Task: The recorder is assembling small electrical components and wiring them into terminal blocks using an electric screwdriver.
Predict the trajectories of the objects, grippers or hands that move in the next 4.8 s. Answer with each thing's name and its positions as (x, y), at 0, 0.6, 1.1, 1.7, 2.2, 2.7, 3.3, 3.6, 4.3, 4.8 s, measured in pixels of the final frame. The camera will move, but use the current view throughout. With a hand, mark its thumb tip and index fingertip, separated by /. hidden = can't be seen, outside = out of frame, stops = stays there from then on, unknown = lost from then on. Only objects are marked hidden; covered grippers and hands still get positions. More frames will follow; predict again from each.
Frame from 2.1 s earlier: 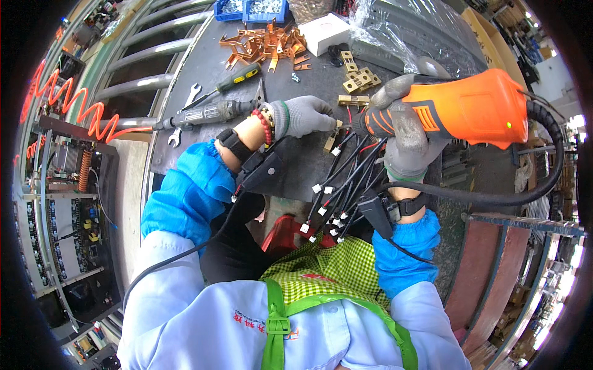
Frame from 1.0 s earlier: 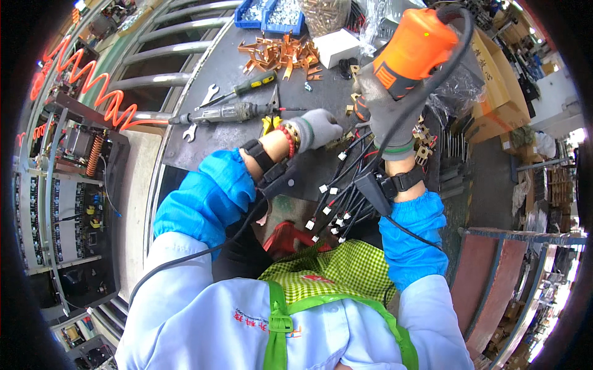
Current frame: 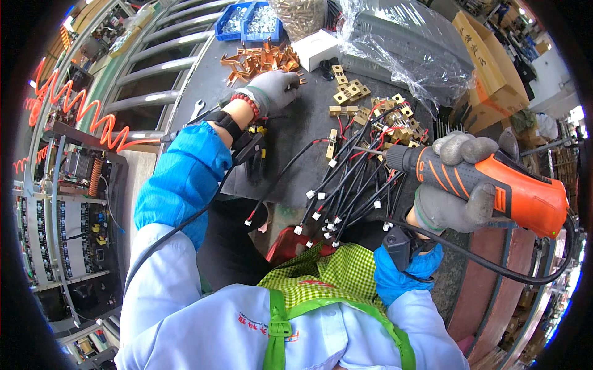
orange electric screwdriver: (477, 181) (477, 201) (475, 189) (462, 164) (452, 156) (440, 145) (426, 137) (411, 106) (395, 94) (507, 200)
brass shunt terminal block: (332, 143) hidden hidden (331, 145) (331, 147) (330, 151) (330, 153) (331, 154) (331, 155) hidden
black cable with red lead and white plug: (283, 173) hidden hidden (271, 218) (269, 219) (255, 215) (254, 215) (253, 215) (261, 219) (327, 180)
small silver screw: hidden (341, 143) (345, 145) (344, 145) (338, 145) (329, 151) (326, 155) hidden hidden hidden
left hand: (294, 91)/(294, 85) (329, 141)/(343, 139) (325, 139)/(337, 134) (325, 144)/(328, 135) (323, 146)/(328, 138) (323, 149)/(327, 145) (321, 151)/(327, 146) (319, 152)/(330, 146) (326, 169)/(329, 145) (346, 124)/(342, 123)
right hand: (484, 202)/(506, 140) (509, 239)/(499, 178) (500, 230)/(490, 159) (465, 165)/(457, 126) (452, 152)/(458, 111) (427, 137)/(448, 102) (404, 128)/(430, 93) (363, 103)/(370, 96) (341, 102)/(350, 97) (527, 220)/(529, 163)

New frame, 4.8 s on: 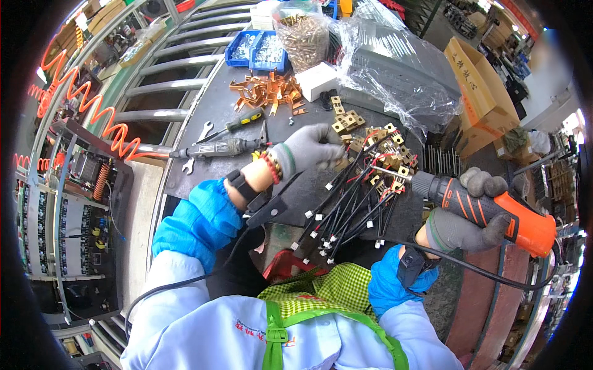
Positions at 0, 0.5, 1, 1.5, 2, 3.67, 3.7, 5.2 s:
orange electric screwdriver: (484, 209) (477, 205) (251, 128) (216, 153) (229, 179) (486, 245) (487, 242) (474, 222)
brass shunt terminal block: hidden hidden hidden hidden hidden (337, 125) (338, 125) (325, 168)
black machine chassis with two fans: (76, 217) (76, 217) (70, 231) (73, 227) (73, 181) (155, 28) stops
pale flat pallet board: (141, 220) (141, 220) (146, 248) (150, 230) (153, 193) (195, 71) stops
left hand: (342, 151)/(339, 150) (288, 167)/(288, 141) (125, 306)/(114, 309) (130, 297)/(117, 296) (130, 246)/(115, 254) (329, 124)/(328, 116) (333, 126)/(330, 117) (320, 178)/(315, 163)
right hand: (504, 223)/(503, 175) (497, 209)/(486, 179) (253, 158)/(250, 138) (224, 172)/(226, 156) (239, 187)/(227, 174) (502, 297)/(525, 228) (503, 292)/(522, 227) (485, 251)/(511, 189)

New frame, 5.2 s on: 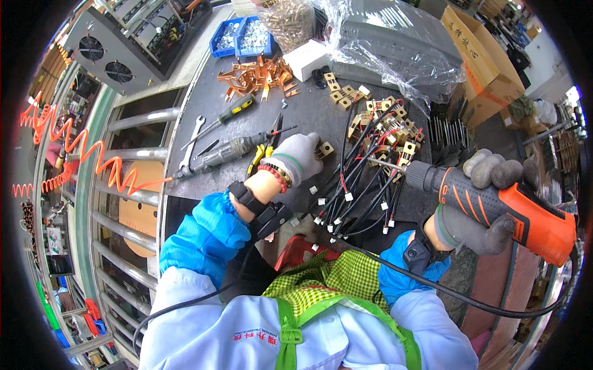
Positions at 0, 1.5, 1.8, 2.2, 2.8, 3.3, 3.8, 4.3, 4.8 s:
orange electric screwdriver: (489, 203) (482, 194) (470, 197) (470, 200) (486, 189) (490, 185) (489, 175) (490, 176) (498, 195)
black cable with red lead and white plug: hidden hidden hidden hidden hidden hidden hidden (313, 5) outside
small silver screw: hidden hidden hidden (334, 139) (362, 124) (382, 130) (379, 127) (379, 129) (373, 141)
left hand: (321, 160)/(314, 145) (279, 93)/(270, 95) (299, 113)/(309, 114) (320, 131)/(337, 138) (341, 107)/(361, 125) (321, 34)/(319, 31) (321, 33)/(323, 31) outside outside
right hand: (502, 238)/(528, 165) (497, 228)/(500, 159) (498, 255)/(502, 172) (492, 271)/(509, 176) (510, 226)/(523, 161) (516, 209)/(508, 168) (509, 185)/(512, 148) (511, 188)/(512, 154) (518, 209)/(521, 163)

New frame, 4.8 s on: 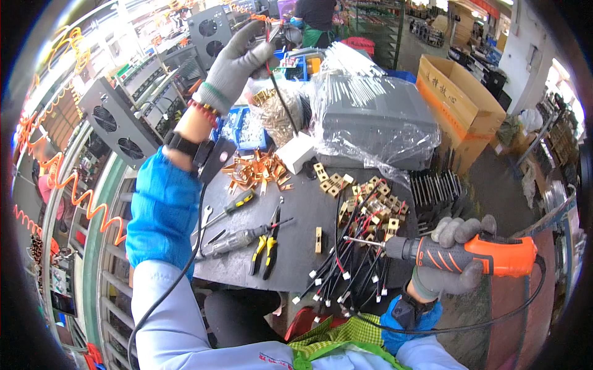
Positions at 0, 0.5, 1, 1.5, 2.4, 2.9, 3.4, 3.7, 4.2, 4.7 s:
orange electric screwdriver: (463, 257) (438, 285) (417, 261) (410, 257) (388, 253) (376, 260) (366, 263) (331, 269) (331, 267) (334, 261)
black cable with red lead and white plug: (283, 102) (264, 251) (276, 261) (284, 260) (285, 265) (288, 264) (275, 266) (276, 273) (316, 237) (322, 236)
small silver screw: (347, 238) (319, 258) (312, 244) (311, 243) (303, 245) (301, 246) hidden hidden hidden hidden
left hand: (263, 45)/(266, 39) (288, 239)/(293, 238) (301, 240)/(303, 237) (308, 241)/(313, 245) (309, 247)/(306, 248) (314, 245)/(312, 248) (299, 219)/(304, 213) (315, 223)/(319, 219) (319, 226)/(320, 224) (325, 222)/(329, 220)
right hand: (481, 266)/(487, 219) (462, 307)/(477, 234) (442, 280)/(459, 209) (435, 271)/(451, 206) (409, 259)/(424, 199) (389, 272)/(408, 213) (384, 271)/(401, 205) (337, 274)/(343, 223) (326, 271)/(338, 217) (328, 267)/(341, 223)

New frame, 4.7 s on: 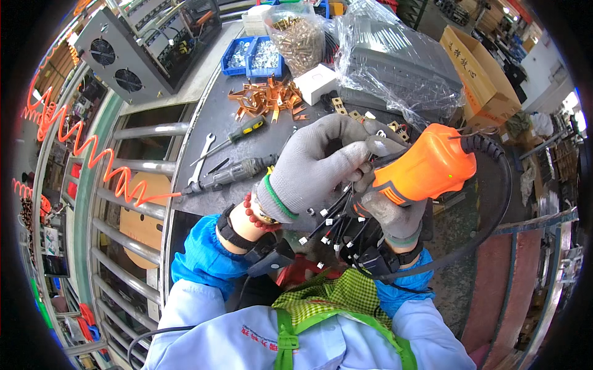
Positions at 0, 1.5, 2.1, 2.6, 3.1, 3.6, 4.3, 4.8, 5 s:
orange electric screwdriver: (414, 172) (435, 169) (298, 200) (291, 225) stops
black cable with red lead and white plug: (357, 162) (295, 188) (216, 210) (255, 209) (277, 197) (273, 239) (270, 281) (264, 286) (257, 299)
left hand: (365, 145)/(368, 145) (323, 133)/(329, 135) (217, 163)/(225, 160) (259, 182)/(267, 179) (276, 196)/(278, 191) (264, 215)/(278, 213) (262, 284)/(271, 292) (253, 269)/(273, 263) (272, 300)/(283, 279)
right hand: (360, 199)/(376, 152) (402, 167)/(414, 126) (310, 201)/(286, 196) (307, 186)/(287, 167) (285, 191)/(287, 178) (290, 204)/(296, 196) (275, 283)/(279, 272) (290, 275)/(282, 267) (293, 294)/(284, 286)

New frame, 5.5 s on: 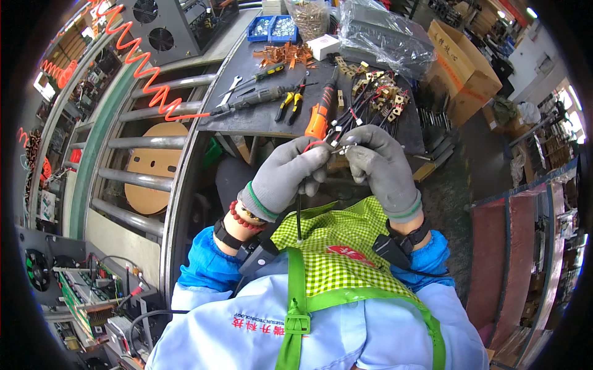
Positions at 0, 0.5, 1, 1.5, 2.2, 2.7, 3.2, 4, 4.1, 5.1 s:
black cable with red lead and white plug: (299, 196) (327, 124) (365, 76) (356, 287) (290, 265) (290, 263) (290, 262) (327, 222) (333, 200) (300, 125)
left hand: (320, 150)/(329, 158) (339, 98)/(348, 118) (369, 59)/(373, 79) (303, 270)/(316, 264) (259, 263)/(260, 257) (260, 275)/(260, 268) (265, 270)/(259, 264) (295, 201)/(296, 198) (303, 172)/(306, 170) (311, 120)/(313, 126)
right hand: (352, 153)/(346, 142) (356, 84)/(346, 77) (399, 43)/(392, 45) (378, 110)/(369, 115) (321, 205)/(324, 203) (313, 185)/(311, 178) (321, 204)/(323, 203) (354, 112)/(348, 106) (349, 75)/(346, 71) (336, 95)/(326, 90)

